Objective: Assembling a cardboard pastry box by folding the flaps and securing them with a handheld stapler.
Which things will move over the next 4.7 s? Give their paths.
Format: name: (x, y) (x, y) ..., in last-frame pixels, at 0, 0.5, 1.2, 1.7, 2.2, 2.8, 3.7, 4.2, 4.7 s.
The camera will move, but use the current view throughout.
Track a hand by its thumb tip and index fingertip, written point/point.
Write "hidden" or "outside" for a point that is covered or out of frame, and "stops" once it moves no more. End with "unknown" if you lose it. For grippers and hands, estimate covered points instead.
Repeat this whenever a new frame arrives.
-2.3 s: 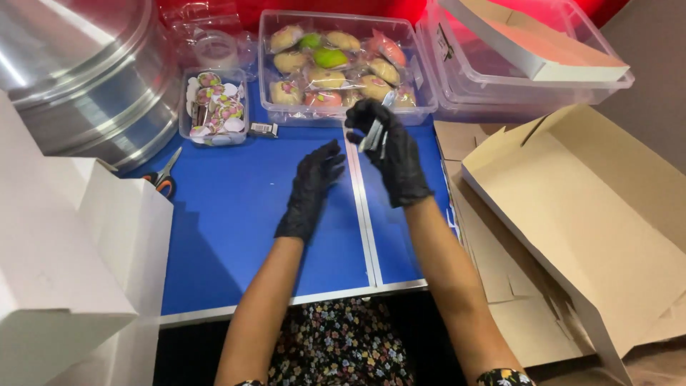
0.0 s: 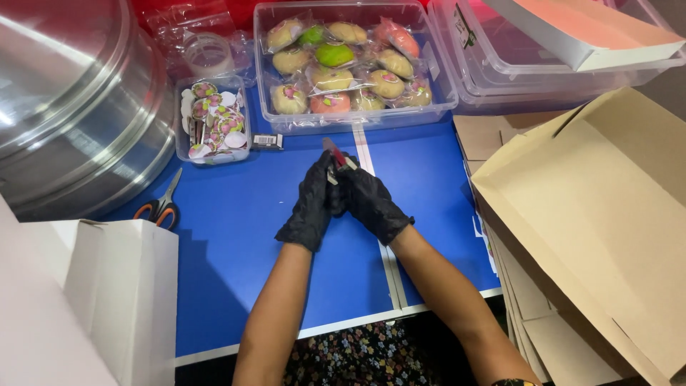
small metal stapler with red top: (336, 159) (314, 158) (324, 159) (346, 161) (359, 161) (342, 199) (344, 216) stops
small staple box with barcode: (267, 140) (267, 140) (267, 140) (267, 140) (267, 140) (267, 140) (300, 157) (328, 160) (327, 158)
left hand: (334, 154)/(338, 149) (316, 159)/(302, 156) (339, 158)/(324, 147) (352, 168)/(339, 155) (341, 177)/(343, 164) (275, 153)/(286, 155) (285, 151)/(272, 144) (320, 159)/(317, 148) (340, 165)/(318, 139)
right hand: (336, 182)/(336, 170) (320, 182)/(319, 158) (332, 180)/(329, 161) (370, 146)/(364, 140) (368, 94)/(370, 95) (338, 142)/(341, 135) (294, 170)/(285, 141) (343, 159)/(345, 149) (342, 166)/(343, 154)

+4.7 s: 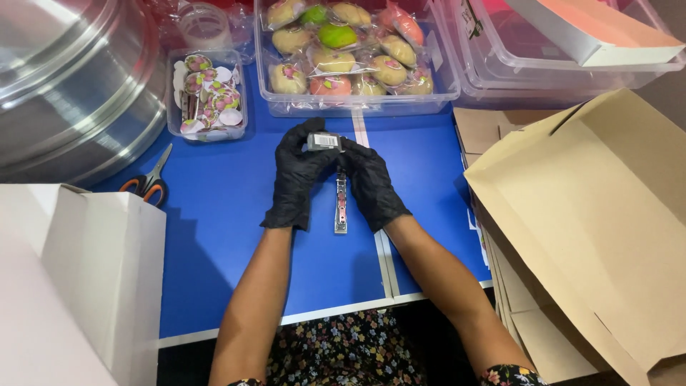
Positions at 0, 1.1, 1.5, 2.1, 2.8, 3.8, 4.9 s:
small staple box with barcode: (325, 142) (316, 140) (332, 137) (320, 148) (339, 140) (314, 144) (243, 96)
left hand: (339, 148)/(318, 121) (322, 147)/(311, 121) (345, 147)/(331, 119) (314, 138)/(319, 129) (353, 154)/(342, 120) (300, 137)/(310, 126) (248, 97)/(228, 76)
right hand: (340, 151)/(342, 139) (340, 154)/(337, 141) (340, 164)/(336, 149) (332, 156)/(339, 135) (338, 155)/(338, 140) (330, 162)/(325, 144) (357, 143)/(362, 121)

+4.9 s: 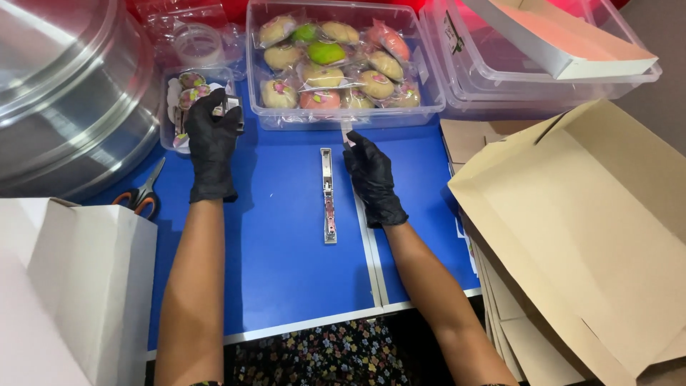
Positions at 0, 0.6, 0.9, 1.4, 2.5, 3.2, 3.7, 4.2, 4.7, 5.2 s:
small metal stapler with red top: (328, 195) (328, 195) (328, 195) (328, 195) (264, 152) (275, 156) (297, 166) (301, 171) (269, 169) (275, 167)
small staple box with barcode: (232, 109) (257, 134) (254, 138) (249, 144) stops
left hand: (237, 110)/(218, 91) (256, 137)/(252, 123) (263, 153)/(249, 126) (296, 153)/(301, 150) (296, 157)/(296, 147) (305, 169)/(296, 158) (324, 187)/(312, 166) (327, 165)/(323, 179) (300, 157)/(312, 163) (308, 168)/(305, 161)
right hand: (344, 153)/(348, 133) (340, 153)/(344, 135) (342, 154)/(345, 135) (341, 160)/(339, 148) (309, 190)/(304, 176) (305, 198)/(300, 183) (324, 173)/(319, 166) (325, 164)/(324, 152) (306, 203)/(300, 195) (310, 208)/(302, 196)

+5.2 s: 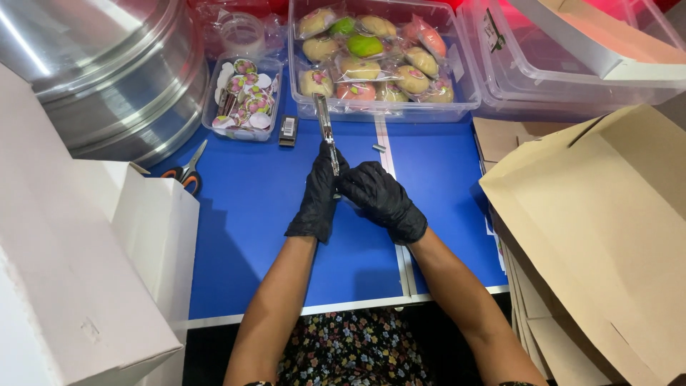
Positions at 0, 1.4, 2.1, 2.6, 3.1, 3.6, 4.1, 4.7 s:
small metal stapler with red top: (329, 144) (331, 141) (339, 145) (350, 154) (364, 161) (315, 134) (331, 142) (333, 146)
left hand: (338, 158)/(335, 152) (336, 146)/(354, 158) (356, 166)/(353, 157) (364, 178)/(353, 158) (360, 167)/(365, 158) (320, 136)/(332, 133) (332, 141)/(350, 148) (340, 157)/(345, 151)
right hand: (342, 196)/(335, 183) (346, 190)/(342, 176) (351, 190)/(348, 178) (355, 170)/(357, 161) (367, 144)/(373, 137) (391, 147)/(396, 137) (380, 158)/(379, 151) (358, 146)/(363, 130)

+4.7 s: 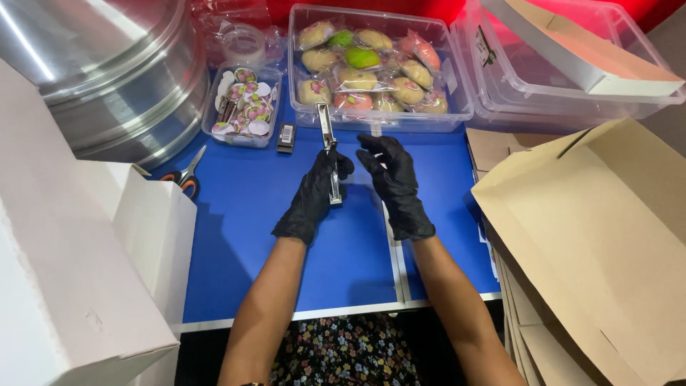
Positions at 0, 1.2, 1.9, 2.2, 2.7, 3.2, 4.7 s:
small metal stapler with red top: (330, 153) (335, 157) (317, 143) (321, 142) (324, 142) (326, 144) (338, 157)
left hand: (336, 164)/(342, 158) (337, 156)/(339, 153) (323, 159)/(321, 143) (326, 155)/(327, 142) (339, 150)/(338, 142) (340, 153)/(343, 148) (346, 159)/(347, 159)
right hand: (355, 153)/(359, 138) (370, 141)/(365, 125) (375, 167)/(383, 169) (358, 161)/(365, 154) (345, 164)/(351, 157) (342, 168)/(351, 157) (361, 175)/(363, 166)

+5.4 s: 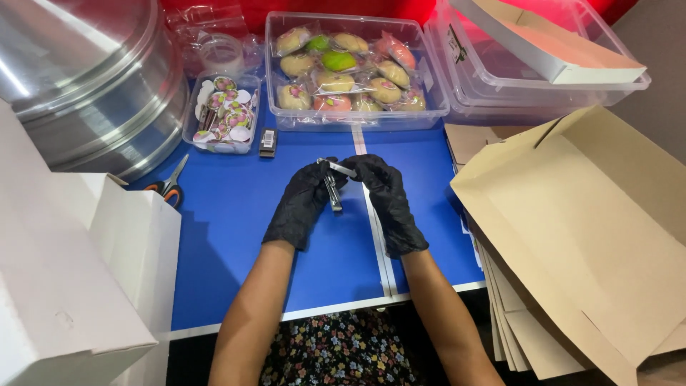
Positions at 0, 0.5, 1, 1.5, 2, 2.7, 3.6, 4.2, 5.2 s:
small metal stapler with red top: (334, 180) (333, 175) (359, 172) (362, 172) (366, 166) (392, 171) (583, 139) (380, 115) (389, 129)
partly folded brown cardboard box: (579, 225) (579, 225) (579, 225) (579, 225) (579, 225) (579, 225) (459, 238) (401, 250) (404, 249)
left hand: (329, 162)/(335, 158) (331, 160)/(324, 149) (336, 168)/(341, 152) (358, 187)/(349, 159) (335, 158)/(339, 155) (335, 168)/(338, 158) (341, 143)/(337, 137) (313, 133)/(322, 107) (331, 135)/(328, 126)
right hand: (353, 163)/(348, 157) (326, 202)/(337, 168) (347, 172)/(348, 158) (339, 182)/(345, 168) (370, 163)/(368, 149) (377, 178)/(381, 143) (566, 118)/(553, 124) (372, 132)/(372, 101) (385, 138)/(391, 131)

